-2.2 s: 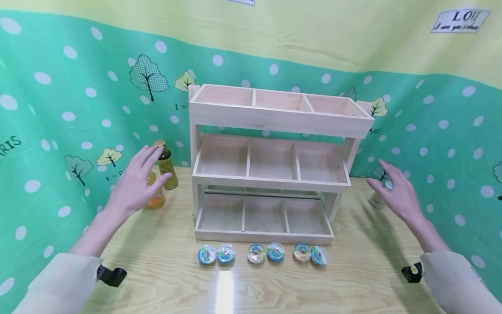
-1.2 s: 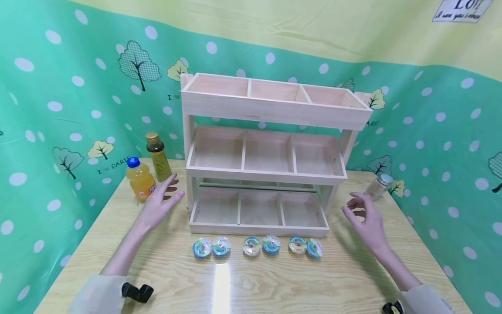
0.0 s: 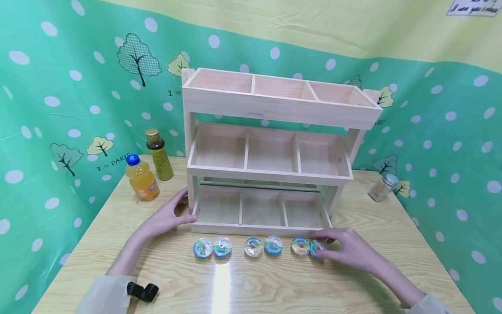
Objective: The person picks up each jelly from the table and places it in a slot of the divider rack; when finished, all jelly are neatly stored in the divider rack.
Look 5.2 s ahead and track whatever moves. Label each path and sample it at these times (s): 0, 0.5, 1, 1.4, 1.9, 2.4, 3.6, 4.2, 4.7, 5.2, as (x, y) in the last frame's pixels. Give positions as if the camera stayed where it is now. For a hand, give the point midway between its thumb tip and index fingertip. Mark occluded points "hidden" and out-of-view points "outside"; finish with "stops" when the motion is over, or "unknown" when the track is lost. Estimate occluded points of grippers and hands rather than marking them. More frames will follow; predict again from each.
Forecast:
blue jelly cup: (317, 249) (318, 249) (324, 245) (318, 229) (286, 215) (257, 203) (212, 200) stops
right hand: (312, 247) (310, 253) (316, 248) (310, 233) (279, 217) (249, 204) (204, 202) (203, 204) (210, 199) (232, 205)

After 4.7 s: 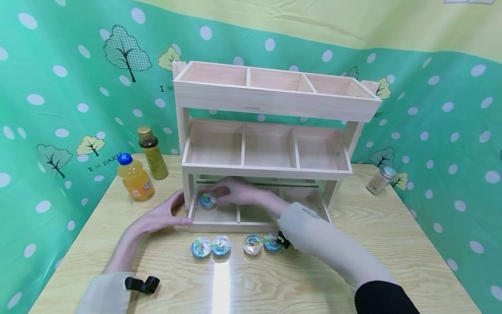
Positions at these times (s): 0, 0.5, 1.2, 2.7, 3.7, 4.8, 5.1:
yellow jelly cup: (300, 242) (300, 242) (300, 242) (300, 242) (300, 244) (271, 214) (252, 205)
right hand: (206, 198) (229, 204) (269, 216) (293, 246) (293, 249) (263, 217) (243, 209)

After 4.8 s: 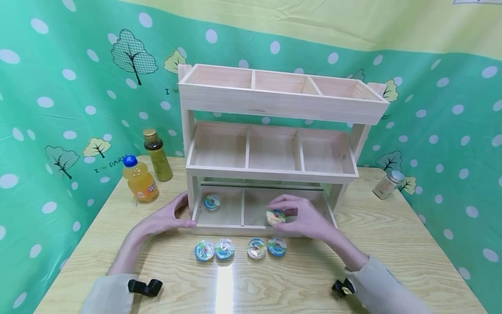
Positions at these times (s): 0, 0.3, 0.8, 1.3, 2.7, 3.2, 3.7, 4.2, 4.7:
yellow jelly cup: (275, 217) (256, 208) (235, 204) (227, 209) (226, 213) stops
right hand: (267, 220) (247, 212) (226, 207) (218, 213) (220, 213) (239, 214) (256, 228) (267, 241) (272, 248)

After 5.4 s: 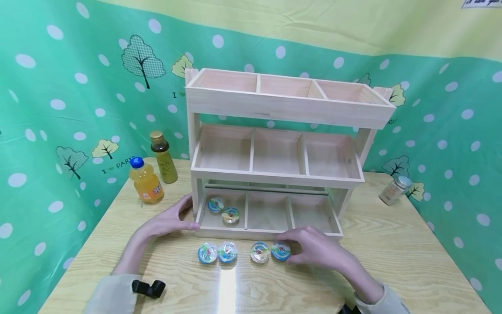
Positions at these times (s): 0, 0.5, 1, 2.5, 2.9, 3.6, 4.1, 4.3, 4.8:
blue jelly cup: (281, 251) (280, 251) (281, 255) (264, 209) (260, 213) (258, 218) stops
right hand: (278, 254) (276, 253) (276, 259) (258, 215) (254, 217) (252, 222) (252, 222) (255, 219) (262, 221)

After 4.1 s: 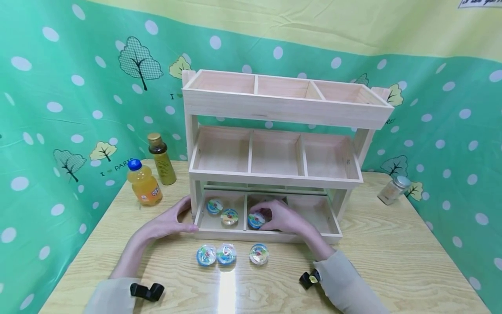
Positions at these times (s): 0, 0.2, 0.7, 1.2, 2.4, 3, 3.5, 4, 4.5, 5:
yellow jelly cup: (259, 254) (259, 254) (259, 254) (259, 254) (258, 255) (259, 255) (264, 245) (273, 215) (274, 205) (274, 208)
right hand: (251, 223) (254, 220) (261, 222) (257, 240) (253, 260) (253, 261) (257, 248) (268, 217) (267, 206) (268, 211)

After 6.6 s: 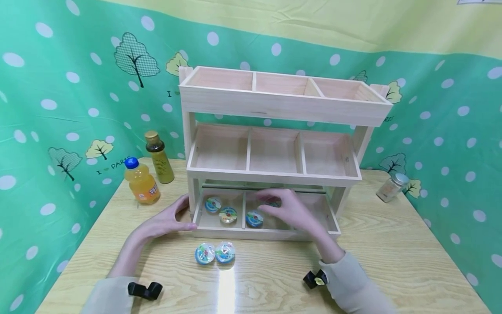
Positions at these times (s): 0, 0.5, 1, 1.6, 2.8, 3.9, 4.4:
blue jelly cup: (225, 252) (225, 252) (225, 252) (225, 253) (226, 255) (246, 238) (278, 213)
right hand: (253, 204) (223, 226) (216, 247) (218, 254) (221, 257) (240, 241) (273, 216)

